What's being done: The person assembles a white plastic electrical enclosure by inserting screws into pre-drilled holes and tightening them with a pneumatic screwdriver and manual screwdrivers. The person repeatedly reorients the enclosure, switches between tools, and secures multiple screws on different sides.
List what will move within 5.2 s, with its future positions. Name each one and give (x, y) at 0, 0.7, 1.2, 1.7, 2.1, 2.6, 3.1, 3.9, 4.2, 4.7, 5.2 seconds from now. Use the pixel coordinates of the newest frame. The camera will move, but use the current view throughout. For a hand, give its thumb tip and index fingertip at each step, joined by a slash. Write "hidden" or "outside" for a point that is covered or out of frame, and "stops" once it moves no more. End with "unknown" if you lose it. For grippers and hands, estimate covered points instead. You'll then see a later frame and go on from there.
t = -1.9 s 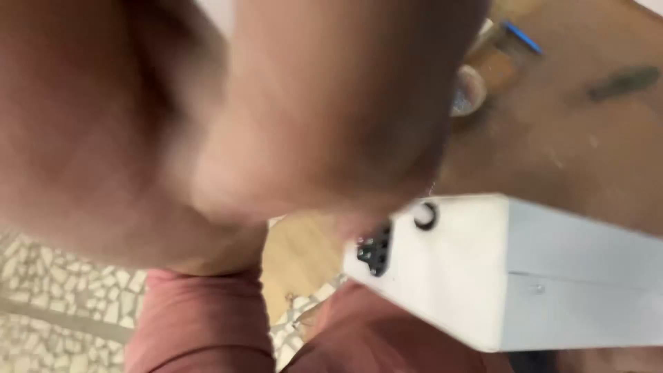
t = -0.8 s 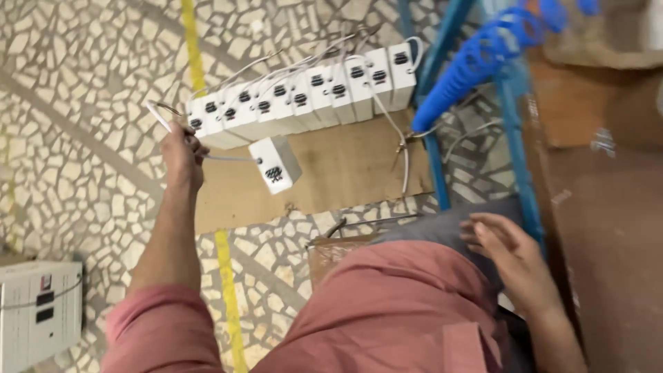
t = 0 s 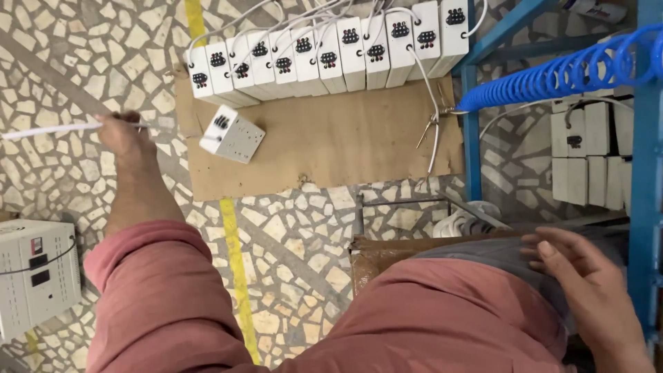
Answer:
white enclosure with black terminals and cord: (233, 135) (224, 148) hidden hidden hidden hidden hidden hidden hidden hidden hidden
left hand: (95, 118)/(113, 108) (169, 38)/(172, 44) outside outside outside outside outside outside outside outside outside
right hand: (547, 249)/(538, 235) (507, 277)/(506, 256) unknown

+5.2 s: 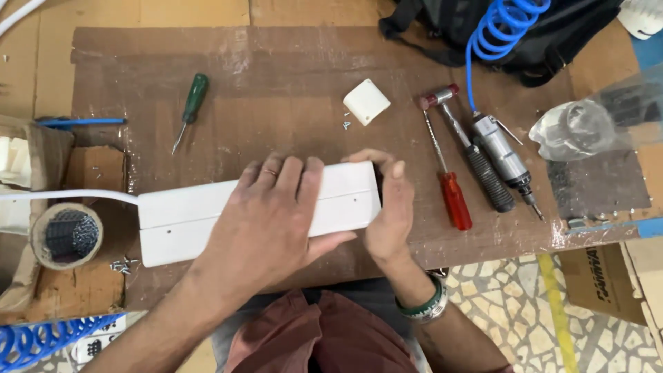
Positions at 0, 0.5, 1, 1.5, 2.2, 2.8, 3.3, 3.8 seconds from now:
red-handled screwdriver: (446, 174) (446, 174) (446, 174) (446, 174) (446, 174) (446, 174) (458, 169) (479, 124)
small silver screw: hidden (337, 125) (355, 121) (345, 194) (348, 193) (347, 190) (350, 185) (350, 185)
left hand: (356, 230)/(306, 161) (350, 228)/(300, 157) (348, 223)/(299, 154) (346, 223)/(301, 161) (350, 222)/(303, 156) (352, 219)/(304, 153) stops
right hand: (405, 167)/(352, 160) (344, 135)/(338, 123) (357, 134)/(354, 123) (358, 197)/(351, 189) (363, 200)/(354, 184) (356, 195)/(353, 186) (474, 194)/(486, 175) (573, 77)/(562, 93)

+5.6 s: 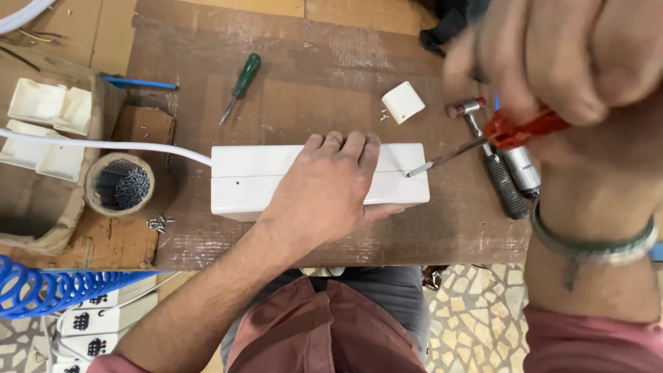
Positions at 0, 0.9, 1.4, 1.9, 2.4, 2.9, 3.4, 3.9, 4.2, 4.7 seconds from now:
red-handled screwdriver: (497, 135) (492, 114) (497, 110) (580, 126) (511, 114) (476, 165) (476, 165) hidden hidden hidden
silver pneumatic screwdriver: (522, 169) (522, 169) (522, 169) (522, 169) (522, 169) (544, 173) (625, 124) (502, 55) (482, 54) (477, 50)
left hand: (400, 203)/(363, 138) (405, 203)/(365, 137) (406, 202)/(366, 135) (412, 205)/(368, 137) (406, 210)/(364, 139) (408, 213)/(367, 142) (410, 204)/(376, 134) (406, 204)/(372, 137) (407, 203)/(372, 136) (403, 203)/(369, 140)
right hand: (628, 47)/(631, 70) outside outside/(630, 36) outside (559, 101)/(563, 95) (518, 182)/(545, 165) (620, 105)/(581, 99) (458, 58)/(445, 36) (460, 68)/(433, 48) (441, 129)/(412, 108)

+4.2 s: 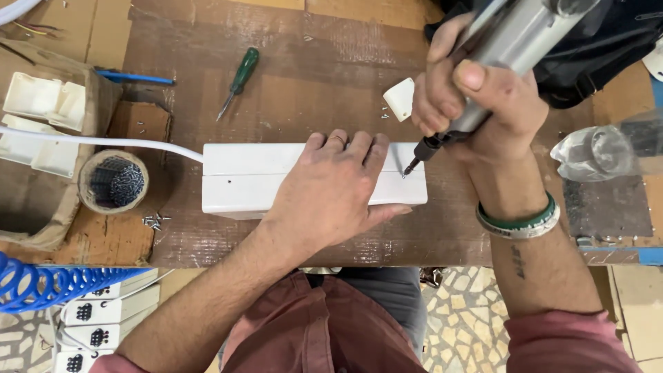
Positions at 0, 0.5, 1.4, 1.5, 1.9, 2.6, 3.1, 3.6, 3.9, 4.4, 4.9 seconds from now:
silver pneumatic screwdriver: (499, 67) (495, 65) (511, 76) (511, 80) (526, 106) (530, 112) (529, 114) (519, 108) (515, 113) (519, 114) (508, 110)
small silver screw: (404, 176) (402, 176) (401, 179) (401, 179) (399, 178) (398, 180) (397, 178) (396, 180) (393, 179) stops
right hand: (467, 71)/(438, 50) (446, 134)/(417, 113) (431, 148)/(431, 119) (428, 152)/(432, 119) (426, 162)/(437, 125) (436, 162)/(449, 128) (434, 165)/(453, 134) (425, 163)/(442, 128) (426, 163)/(445, 129) (426, 163)/(450, 127) (419, 164)/(436, 126)

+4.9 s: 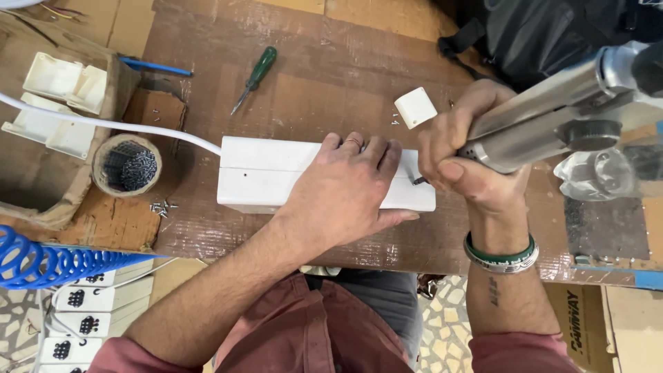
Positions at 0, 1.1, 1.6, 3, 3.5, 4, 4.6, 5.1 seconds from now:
white enclosure with cord: (326, 177) (329, 177) (325, 199) (345, 197) (341, 191) (339, 185) (336, 184) (332, 185)
silver pneumatic screwdriver: (539, 122) (614, 103) (453, 176) (442, 185) stops
small silver screw: (413, 182) (419, 200) stops
small silver screw: hidden hidden hidden (390, 118) (302, 154) (275, 177) stops
left hand: (414, 212)/(383, 150) (415, 209)/(387, 138) (210, 177)/(246, 145) (246, 180)/(281, 169) (248, 166)/(261, 132) (258, 165)/(260, 129) stops
right hand: (443, 170)/(462, 134) (522, 101)/(532, 58) (439, 190)/(471, 175) (397, 117)/(400, 117) (324, 156)/(306, 152) (296, 180)/(284, 173) (308, 183)/(276, 173) (299, 179)/(282, 172)

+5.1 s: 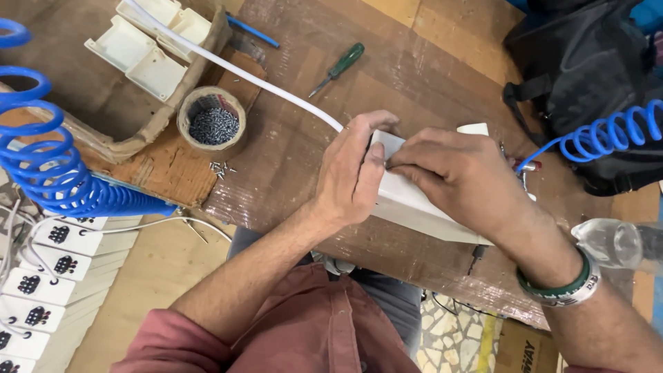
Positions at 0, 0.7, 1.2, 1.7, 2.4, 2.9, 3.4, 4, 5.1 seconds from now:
white enclosure with cord: (448, 191) (448, 188) (449, 188) (452, 190) (455, 194) (456, 195) (455, 195) (451, 199) (466, 215)
left hand: (379, 152)/(393, 120) (379, 147)/(390, 118) (378, 148)/(389, 117) (378, 148)/(389, 120) (383, 150)/(393, 118) (382, 152)/(393, 119) (380, 152)/(391, 118) (383, 159)/(399, 137) (406, 164)/(413, 156)
right hand: (407, 176)/(396, 165) (401, 175)/(392, 159) (401, 175)/(393, 163) (399, 180)/(391, 158) (401, 176)/(392, 163) (399, 184)/(394, 163) (389, 193)/(393, 159) (386, 221)/(422, 143) (489, 230)/(512, 231)

